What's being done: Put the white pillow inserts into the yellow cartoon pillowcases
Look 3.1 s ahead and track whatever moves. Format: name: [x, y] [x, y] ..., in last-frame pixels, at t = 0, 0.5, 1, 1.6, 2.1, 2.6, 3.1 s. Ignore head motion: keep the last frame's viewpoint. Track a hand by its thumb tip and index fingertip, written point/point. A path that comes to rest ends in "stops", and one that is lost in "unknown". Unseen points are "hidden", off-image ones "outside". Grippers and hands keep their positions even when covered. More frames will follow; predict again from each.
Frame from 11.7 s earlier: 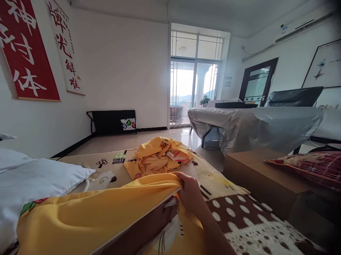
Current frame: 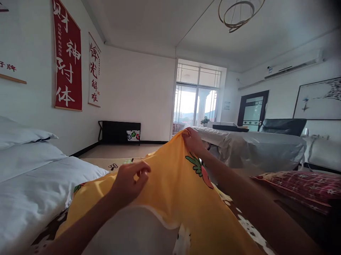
yellow cartoon pillowcase: [163, 195] [159, 191] [130, 173] [155, 191] [159, 198] [161, 199] [158, 197]
white pillow insert: [131, 232] [157, 241] [139, 213] [146, 236] [156, 247] [157, 248] [159, 249]
left hand: [148, 173]/[151, 176] [138, 161]/[131, 168] [134, 142]/[123, 140] [189, 136]/[179, 136] [212, 135]/[195, 138] [221, 142]/[209, 143] [161, 167]/[152, 167]
right hand: [185, 134]/[182, 135] [194, 126]/[195, 128] [203, 128]/[204, 131] [192, 125]/[192, 128] [199, 163]/[199, 168] [202, 160]/[196, 159] [217, 154]/[217, 167]

